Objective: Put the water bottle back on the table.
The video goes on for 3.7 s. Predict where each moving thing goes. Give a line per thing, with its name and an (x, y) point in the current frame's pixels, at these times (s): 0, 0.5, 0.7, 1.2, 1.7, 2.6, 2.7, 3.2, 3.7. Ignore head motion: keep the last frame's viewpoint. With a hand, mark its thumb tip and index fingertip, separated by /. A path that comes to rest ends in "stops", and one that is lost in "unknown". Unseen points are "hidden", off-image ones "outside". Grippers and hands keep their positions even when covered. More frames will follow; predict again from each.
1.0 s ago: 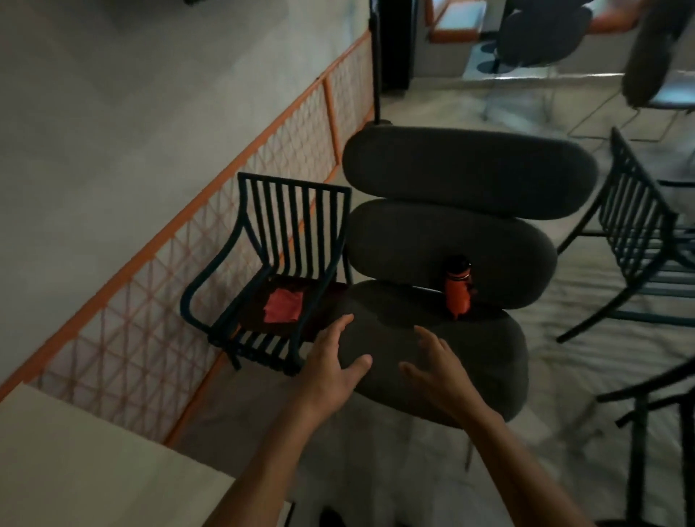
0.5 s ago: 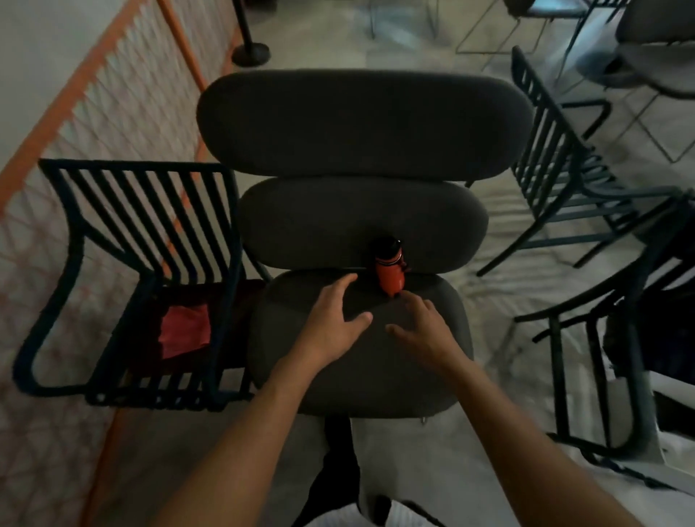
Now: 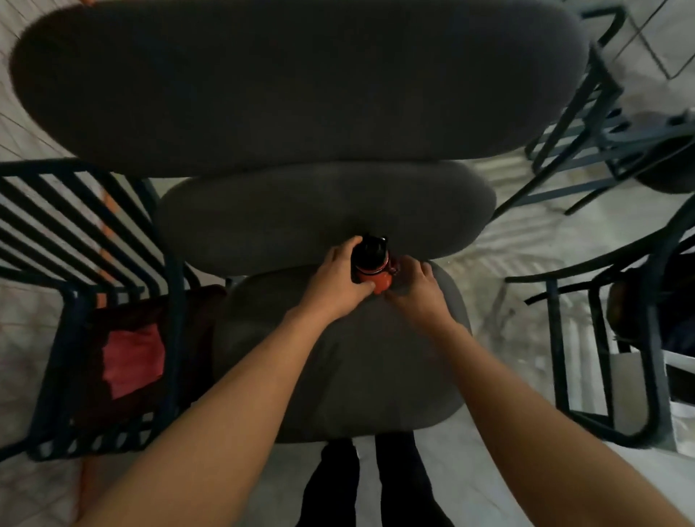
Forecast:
orange water bottle with black cap: (374, 265) (377, 266) (377, 272) (358, 303) (238, 501) outside hidden hidden outside
left hand: (375, 284)/(357, 235) (390, 274)/(375, 237) (389, 278)/(375, 240) (379, 326)/(342, 271) outside unknown
right hand: (381, 290)/(400, 257) (372, 284)/(384, 250) (376, 288)/(384, 254) (359, 340)/(365, 272) outside unknown

